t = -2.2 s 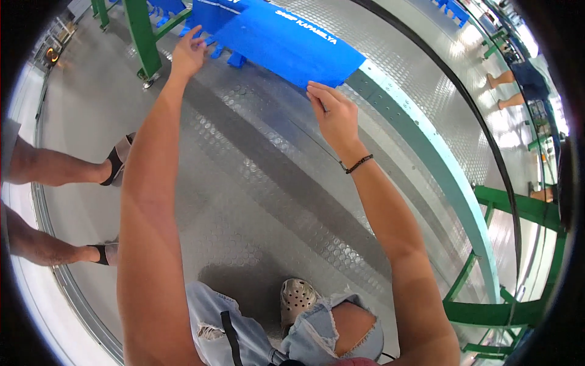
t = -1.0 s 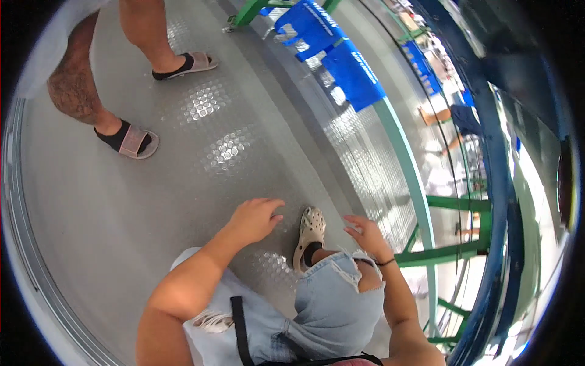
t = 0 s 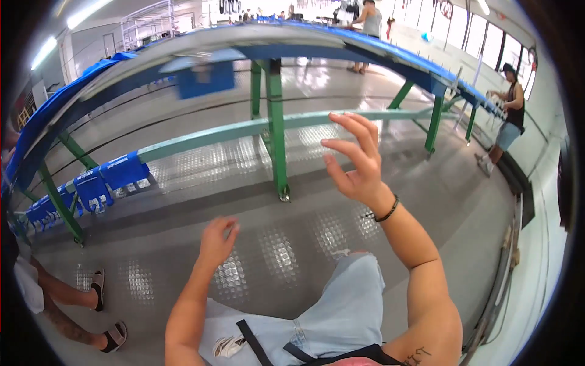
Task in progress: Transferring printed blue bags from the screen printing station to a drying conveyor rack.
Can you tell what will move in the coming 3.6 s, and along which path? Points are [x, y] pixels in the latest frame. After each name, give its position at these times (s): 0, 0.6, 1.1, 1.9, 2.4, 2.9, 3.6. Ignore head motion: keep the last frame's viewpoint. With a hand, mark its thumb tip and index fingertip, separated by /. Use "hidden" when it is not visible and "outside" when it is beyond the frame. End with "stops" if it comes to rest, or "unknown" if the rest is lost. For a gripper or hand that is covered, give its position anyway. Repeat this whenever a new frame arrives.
blue printed bag: hidden [408, 42] [403, 54] [396, 39] [431, 23] [542, 122] [373, 171]
left hand: [240, 227]/[238, 220] [392, 68]/[389, 54] [383, 62]/[378, 56] outside unknown
right hand: [336, 153]/[331, 143] [451, 103]/[456, 96] [443, 86]/[440, 78] [437, 77]/[435, 74] unknown

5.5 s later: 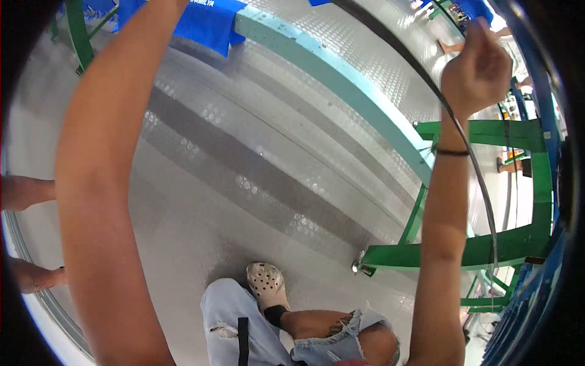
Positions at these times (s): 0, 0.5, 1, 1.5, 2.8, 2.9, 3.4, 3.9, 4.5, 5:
blue printed bag: [471, 9] [290, 42] [282, 57] [282, 57] [282, 57] [282, 57] hidden hidden hidden hidden
right hand: [475, 31]/[481, 29] [332, 106]/[334, 102] [302, 150]/[303, 135] [316, 256]/[316, 238] outside outside outside outside unknown

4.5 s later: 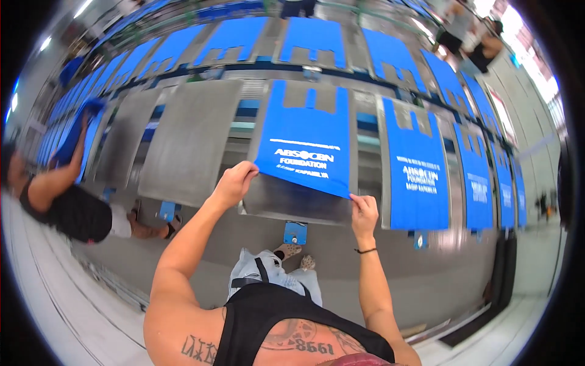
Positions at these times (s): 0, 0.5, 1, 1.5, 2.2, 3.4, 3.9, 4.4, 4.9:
blue printed bag: [305, 148] [292, 185] [159, 325] [145, 343] [96, 312] [74, 233] [93, 240] [120, 242] [108, 221]
left hand: [254, 173]/[254, 171] [212, 236]/[209, 235] [148, 363]/[148, 362] [135, 365]/[135, 364] [92, 321]/[91, 320] [66, 257]/[61, 237] [81, 233]/[80, 230] [108, 222]/[110, 220] [97, 218]/[98, 216]
right hand: [355, 202]/[353, 197] [369, 238]/[367, 238] [229, 351]/[222, 356] [125, 336]/[119, 337] [83, 281]/[81, 280] [74, 230]/[73, 229] [104, 283]/[105, 283] [130, 270]/[132, 271] [122, 256]/[123, 256]

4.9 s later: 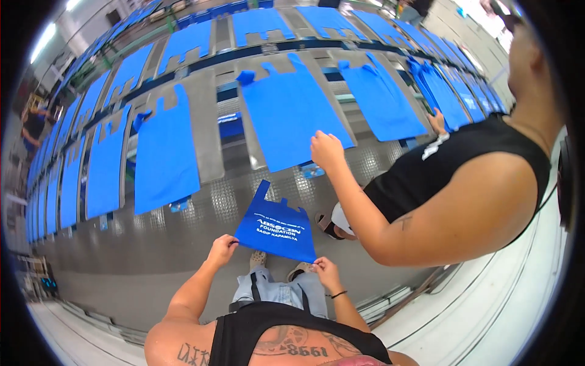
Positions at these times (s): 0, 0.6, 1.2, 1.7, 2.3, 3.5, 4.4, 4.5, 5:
blue printed bag: [276, 229] [270, 285] [298, 329] [308, 330] [354, 282] [320, 163] [268, 117] [265, 106] [265, 98]
left hand: [237, 244]/[237, 240] [233, 297]/[232, 294] [252, 332]/[252, 329] [260, 333]/[260, 330] [310, 273]/[311, 269] [274, 150]/[271, 146] [238, 89]/[238, 85] [244, 77]/[242, 75] [234, 82]/[233, 81]
right hand: [314, 265]/[315, 264] [319, 290]/[320, 288] [339, 322]/[340, 320] [350, 313]/[350, 311] [390, 271]/[391, 268] [346, 158]/[345, 152] unknown

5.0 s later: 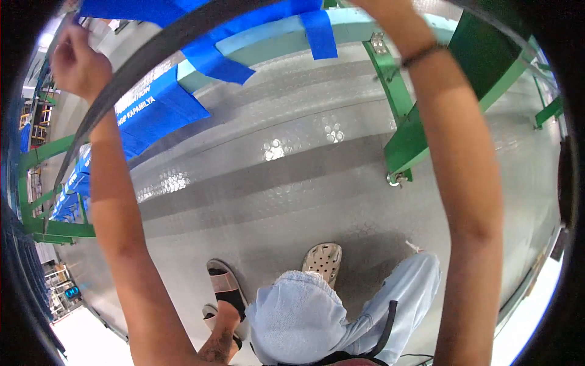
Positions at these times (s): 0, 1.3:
blue printed bag: [224, 23] [267, 84]
left hand: [75, 32]/[80, 28] [180, 101]/[177, 94]

